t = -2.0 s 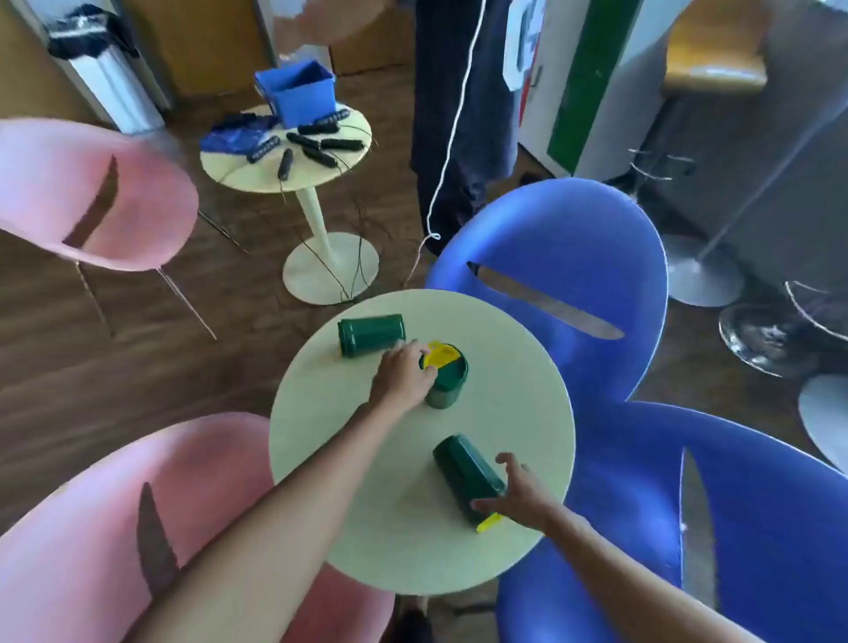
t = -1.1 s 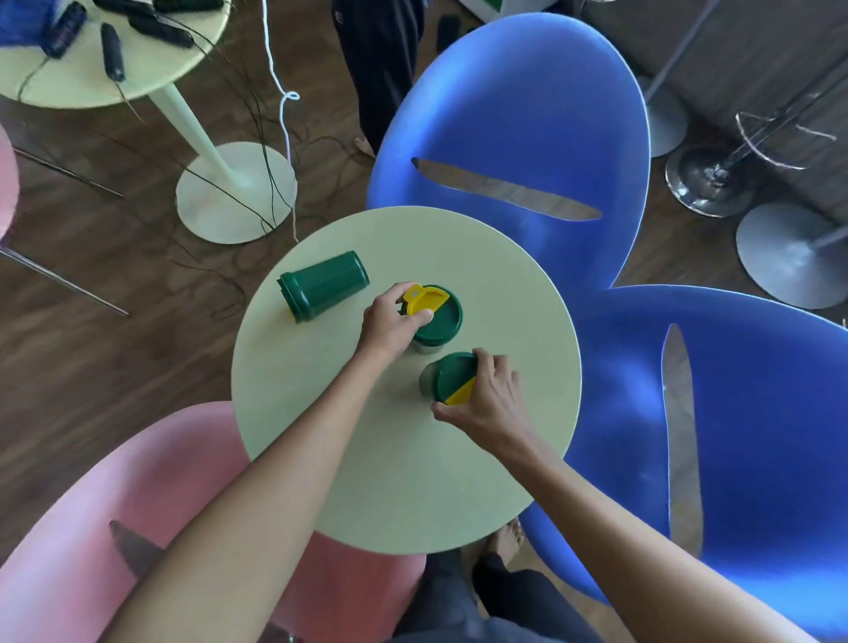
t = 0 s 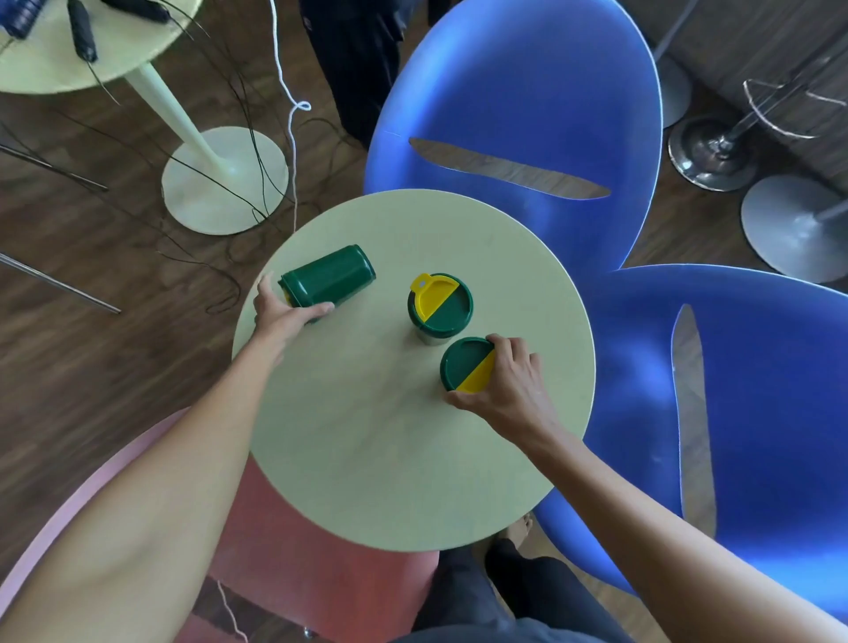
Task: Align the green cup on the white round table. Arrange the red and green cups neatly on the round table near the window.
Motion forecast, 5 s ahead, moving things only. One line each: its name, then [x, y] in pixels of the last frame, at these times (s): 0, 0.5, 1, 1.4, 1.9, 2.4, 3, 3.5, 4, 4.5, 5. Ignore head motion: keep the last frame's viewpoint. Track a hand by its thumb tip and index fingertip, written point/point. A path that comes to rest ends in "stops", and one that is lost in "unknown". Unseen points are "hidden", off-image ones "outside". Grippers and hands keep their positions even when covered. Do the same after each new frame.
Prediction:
green cup with yellow lid flap: [327, 278] [334, 316] [356, 346] [372, 352] [397, 360] [393, 361] [425, 388] hidden hidden hidden hidden
green cup with yellow lid flap: [468, 367] [469, 371] [469, 374] [470, 375] [459, 377] [457, 379] [622, 489] outside hidden hidden hidden
left hand: [332, 306]/[272, 273] [335, 349]/[296, 299] [380, 367]/[355, 306] [374, 358]/[355, 325] [396, 365]/[384, 331] [393, 365]/[386, 330] [589, 326]/[584, 331] outside outside outside outside
right hand: [444, 394]/[488, 335] [445, 398]/[488, 338] [446, 398]/[489, 336] [447, 398]/[490, 342] [435, 399]/[478, 339] [433, 401]/[481, 336] [714, 378]/[704, 357] outside outside outside outside

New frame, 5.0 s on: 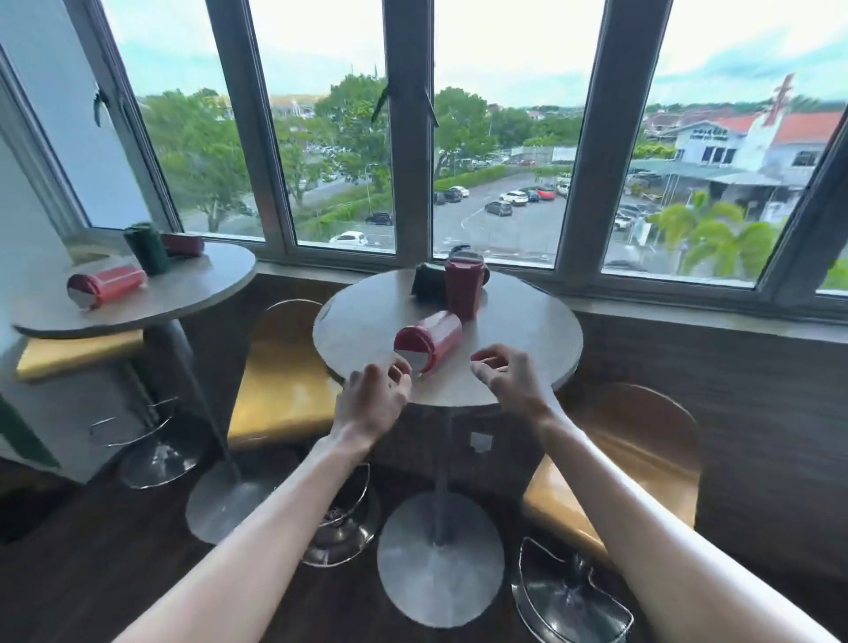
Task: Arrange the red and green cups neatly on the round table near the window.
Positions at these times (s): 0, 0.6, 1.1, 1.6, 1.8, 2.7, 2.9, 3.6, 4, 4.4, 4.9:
left hand: [406, 377]/[411, 376] [408, 280]/[409, 273] [422, 287]/[416, 276] [423, 269]/[419, 251] [417, 268]/[421, 242] [416, 271]/[422, 243] [426, 285]/[410, 256] [413, 285]/[423, 267] [407, 284]/[423, 262] [416, 248]/[419, 248] [415, 259]/[422, 248]
right hand: [473, 365]/[469, 364] [448, 274]/[450, 267] [457, 261]/[463, 251] [460, 260]/[463, 250] [459, 261]/[463, 250] [462, 265]/[465, 253] [463, 265]/[473, 253] [461, 263]/[468, 263] [459, 254]/[475, 259] [435, 297]/[444, 299] [404, 348]/[433, 317]

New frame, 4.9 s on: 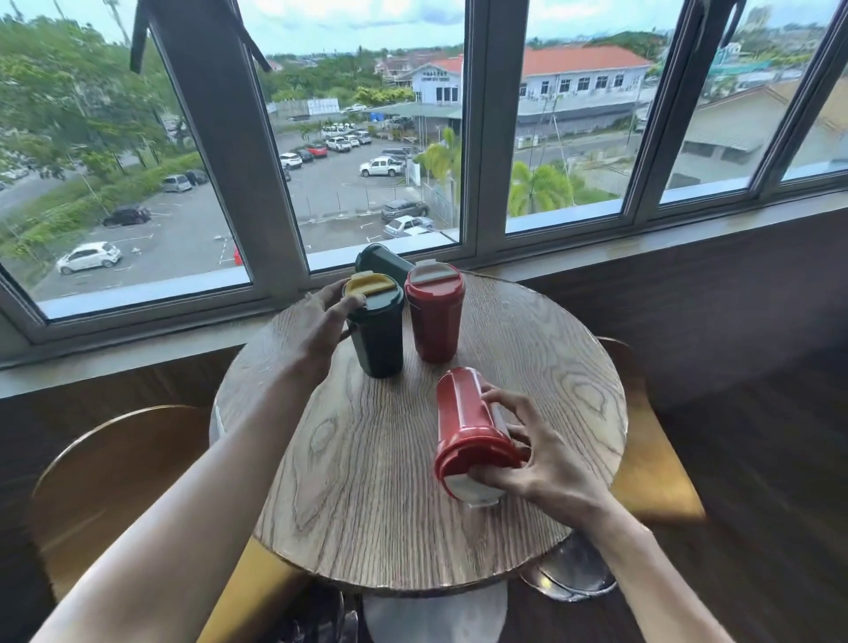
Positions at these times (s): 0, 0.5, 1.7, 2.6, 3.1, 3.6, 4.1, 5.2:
red cup with white lid flap: [472, 435] [413, 371] [392, 368] stops
dark green cup with yellow lid flap: [383, 261] [383, 261] [383, 261] [383, 261] [396, 259] [416, 233] [518, 273] [470, 346]
left hand: [363, 301]/[364, 279] [366, 302]/[361, 282] [365, 301]/[360, 279] [375, 286]/[366, 279] [368, 297]/[363, 285] [369, 295]/[361, 282] [375, 290]/[371, 278] [378, 288]/[371, 288]
right hand: [469, 478]/[476, 397] [412, 344]/[420, 357] [390, 327]/[407, 340] [402, 224]/[408, 218] [377, 276]/[399, 265] [420, 260]/[430, 237] [500, 300]/[529, 262] [453, 391]/[480, 335]

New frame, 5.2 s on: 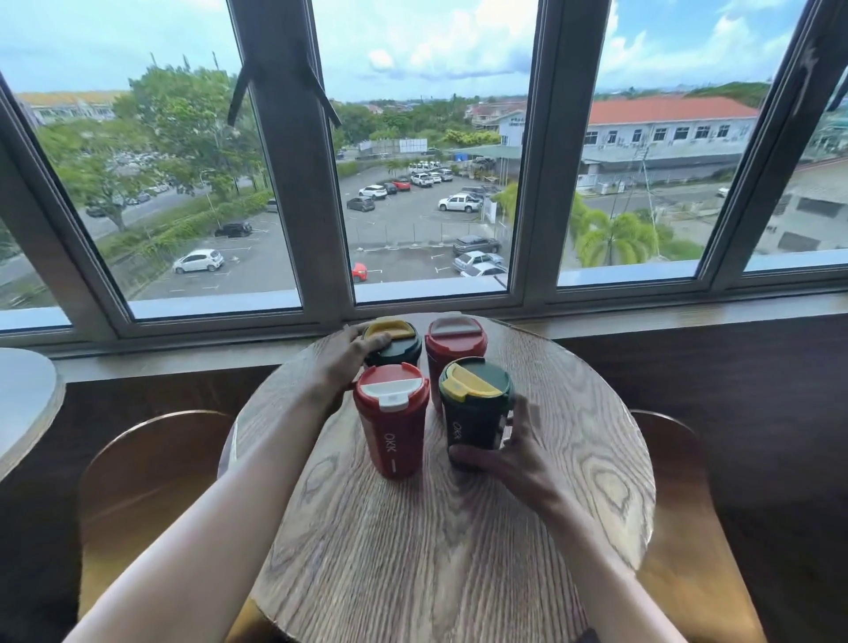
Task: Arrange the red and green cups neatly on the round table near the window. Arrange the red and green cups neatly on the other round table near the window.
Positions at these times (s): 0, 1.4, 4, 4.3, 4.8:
left hand: [394, 336]/[390, 335] [337, 323]/[339, 325] outside outside outside
right hand: [452, 456]/[492, 399] [480, 325]/[467, 303] outside outside outside

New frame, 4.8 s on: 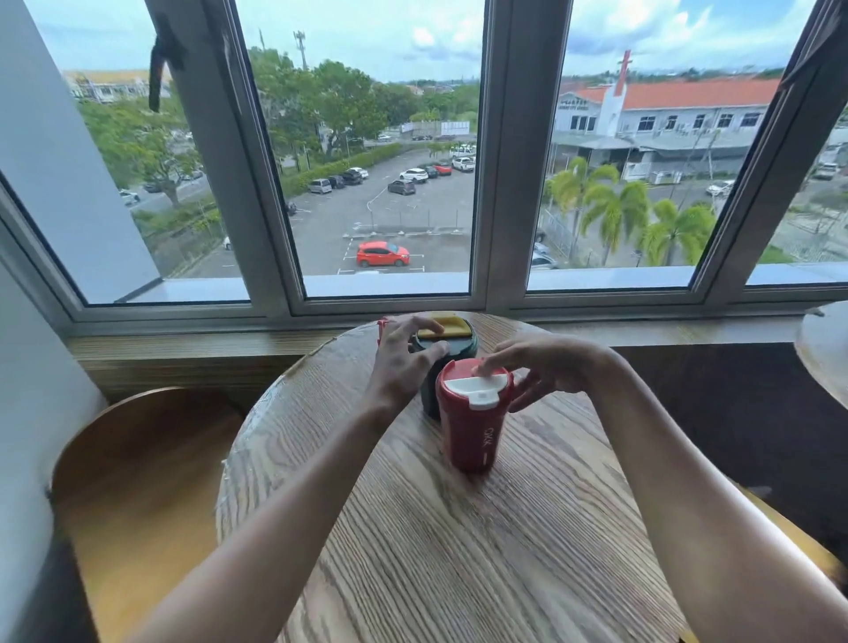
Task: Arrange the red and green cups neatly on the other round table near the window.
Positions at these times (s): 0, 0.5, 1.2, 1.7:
red cup with white lid flap: [383, 329] [383, 329] [382, 343] [382, 394]
left hand: [448, 347]/[447, 334] [388, 340]/[375, 315] [404, 356]/[374, 310] [384, 413]/[383, 335]
right hand: [479, 376]/[476, 379] [447, 321]/[442, 310] [446, 339]/[437, 328] [456, 341]/[453, 325]

